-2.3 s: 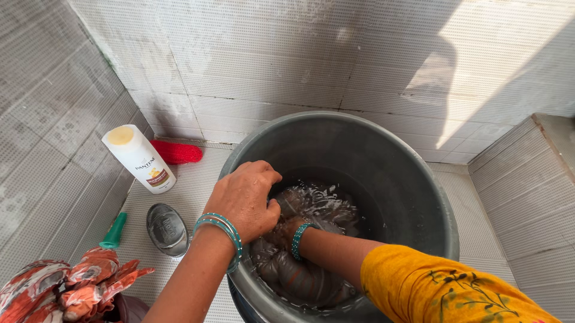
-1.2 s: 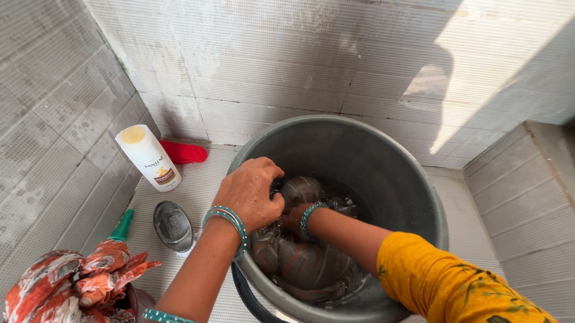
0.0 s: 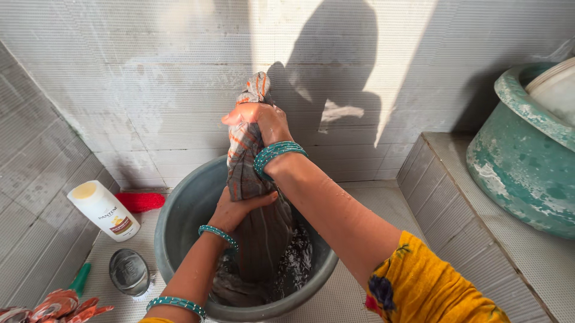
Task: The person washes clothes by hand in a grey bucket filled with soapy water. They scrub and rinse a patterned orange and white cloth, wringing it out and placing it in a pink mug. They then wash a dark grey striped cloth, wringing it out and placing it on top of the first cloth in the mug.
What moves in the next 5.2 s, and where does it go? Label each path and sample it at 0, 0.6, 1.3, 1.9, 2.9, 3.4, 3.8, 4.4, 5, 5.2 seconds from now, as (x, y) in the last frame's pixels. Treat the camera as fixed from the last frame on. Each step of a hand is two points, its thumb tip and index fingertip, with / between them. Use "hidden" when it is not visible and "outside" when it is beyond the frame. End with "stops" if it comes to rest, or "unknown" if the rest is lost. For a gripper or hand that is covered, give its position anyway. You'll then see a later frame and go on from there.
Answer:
grey cloth with orange stripes: (256, 193) (248, 211) (233, 191) (229, 193) (230, 195) (238, 160) (245, 229) (266, 233) (268, 232) (268, 229)
left hand: (274, 198)/(268, 181) (232, 154)/(237, 150) (169, 134)/(237, 150) (228, 157)/(226, 146) (183, 98)/(193, 92) (201, 90)/(203, 89) (226, 223)/(217, 207) (219, 247)/(216, 231) (219, 246)/(218, 224) (222, 253)/(217, 203)
right hand: (232, 114)/(239, 116) (249, 160)/(244, 170) (265, 91)/(196, 133) (262, 97)/(212, 128) (220, 175)/(229, 143) (226, 119)/(234, 86) (250, 210)/(227, 189) (258, 264)/(251, 249) (243, 264)/(238, 251) (252, 259)/(242, 244)

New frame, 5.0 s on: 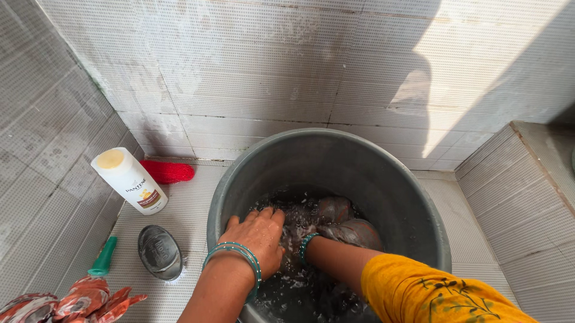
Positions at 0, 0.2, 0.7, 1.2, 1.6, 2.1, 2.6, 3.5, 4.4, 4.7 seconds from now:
grey cloth with orange stripes: (319, 229) (325, 227) (320, 243) (312, 283) (306, 239) (309, 248) (326, 254) (372, 225) (315, 196) (323, 200)
left hand: (280, 252)/(276, 221) (284, 261)/(275, 195) (294, 257)/(275, 185) (304, 265)/(282, 204) (292, 278)/(272, 225) (296, 276)/(275, 224) (319, 246)/(291, 182) (365, 213)/(318, 117) (281, 110)/(227, 97) (346, 134)/(274, 90)
right hand: (280, 256)/(273, 240) (297, 256)/(283, 236) (324, 219)/(298, 195) (297, 233)/(283, 214) (286, 247)/(279, 235) (284, 240)/(282, 233) (313, 221)/(295, 186) (408, 207)/(346, 122) (338, 200)/(309, 130) (325, 208)/(293, 159)

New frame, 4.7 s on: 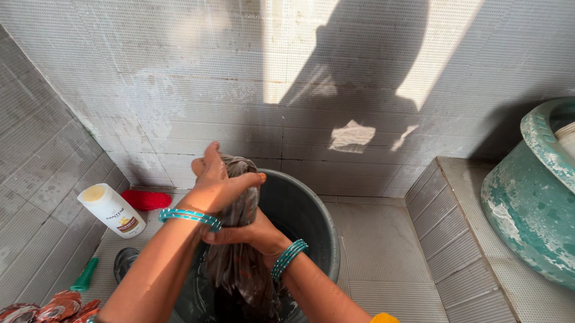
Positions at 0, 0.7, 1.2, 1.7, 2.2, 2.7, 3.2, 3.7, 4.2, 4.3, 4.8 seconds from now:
grey cloth with orange stripes: (235, 229) (242, 224) (230, 229) (240, 220) (238, 226) (240, 235) (237, 266) (252, 221) (240, 210) (237, 203) (214, 208)
left hand: (258, 178)/(209, 144) (204, 162)/(255, 145) (240, 184)/(231, 176) (248, 167)/(240, 151) (240, 173)/(263, 160) (256, 177)/(261, 158) (256, 182)/(260, 176) (265, 192)/(259, 151) (239, 153)/(238, 135) (238, 144)/(242, 124) (186, 116)/(148, 132)
right hand: (215, 237)/(214, 198) (228, 232)/(205, 238) (206, 232)/(210, 215) (215, 224)/(222, 211) (219, 236)/(198, 239) (209, 239)/(217, 232) (221, 228)/(229, 228) (223, 230)/(229, 220) (287, 170)/(225, 192) (270, 165)/(220, 198) (210, 249)/(210, 200)

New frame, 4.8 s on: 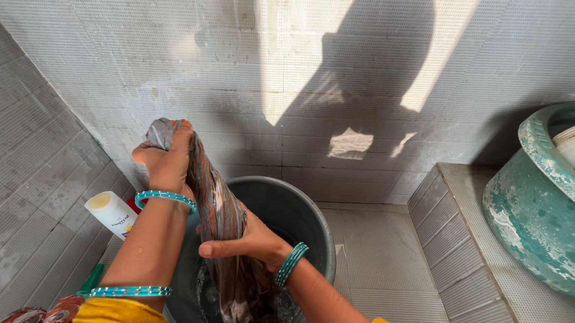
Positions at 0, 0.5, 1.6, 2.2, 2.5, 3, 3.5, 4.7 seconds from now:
grey cloth with orange stripes: (216, 211) (221, 201) (255, 197) (282, 192) (272, 198) (256, 215) (247, 194) (213, 239)
left hand: (188, 124)/(154, 139) (174, 155)/(228, 121) (264, 188)/(240, 164) (290, 209)/(262, 162) (229, 253)/(214, 207) (241, 226)/(208, 206) (253, 248)/(247, 220) (215, 218)/(223, 214)
right hand: (211, 250)/(212, 203) (251, 230)/(204, 246) (221, 236)/(238, 214) (210, 215)/(218, 198) (232, 191)/(248, 180) (190, 215)/(201, 206) (221, 235)/(218, 217) (237, 201)/(214, 214)

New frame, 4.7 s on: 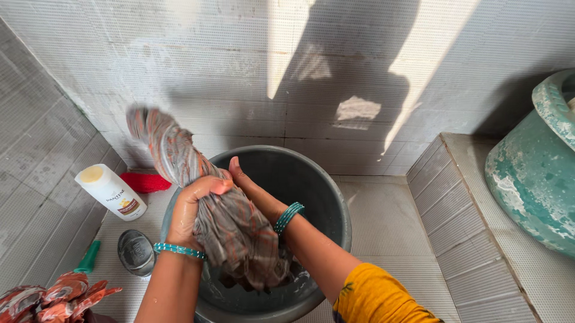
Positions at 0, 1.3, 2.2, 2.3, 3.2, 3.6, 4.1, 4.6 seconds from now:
grey cloth with orange stripes: (216, 206) (207, 203) (180, 177) (179, 176) (124, 171) (139, 176) (168, 191) (161, 187)
left hand: (219, 183)/(227, 179) (148, 172)/(191, 124) (220, 172)/(212, 182) (219, 163)/(208, 168) (97, 104)/(120, 107) (165, 135)/(160, 133) (220, 165)/(198, 159) (199, 156)/(190, 154)
right hand: (241, 166)/(214, 181) (219, 224)/(201, 231) (199, 230)/(198, 212) (203, 225)/(205, 187) (263, 168)/(229, 204) (250, 147)/(235, 146) (267, 135)/(251, 161) (257, 142)/(242, 162)

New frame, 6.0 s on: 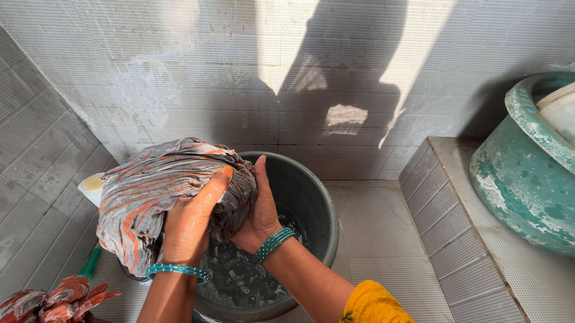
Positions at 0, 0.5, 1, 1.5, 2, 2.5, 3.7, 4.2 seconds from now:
grey cloth with orange stripes: (171, 184) (167, 184) (168, 185) (150, 184) (131, 192) (153, 170) (186, 174) (210, 175)
left hand: (224, 174)/(220, 159) (205, 170)/(205, 158) (204, 170)/(201, 155) (175, 161)/(173, 152) (160, 176)/(158, 165) (143, 141)/(165, 143) (212, 191)/(216, 196) (232, 201)/(212, 182)
right hand: (266, 155)/(210, 161) (242, 159)/(233, 154) (242, 155)/(231, 150) (227, 154)/(224, 144) (205, 169)/(204, 159) (145, 184)/(162, 142) (169, 270)/(163, 264) (193, 251)/(191, 242)

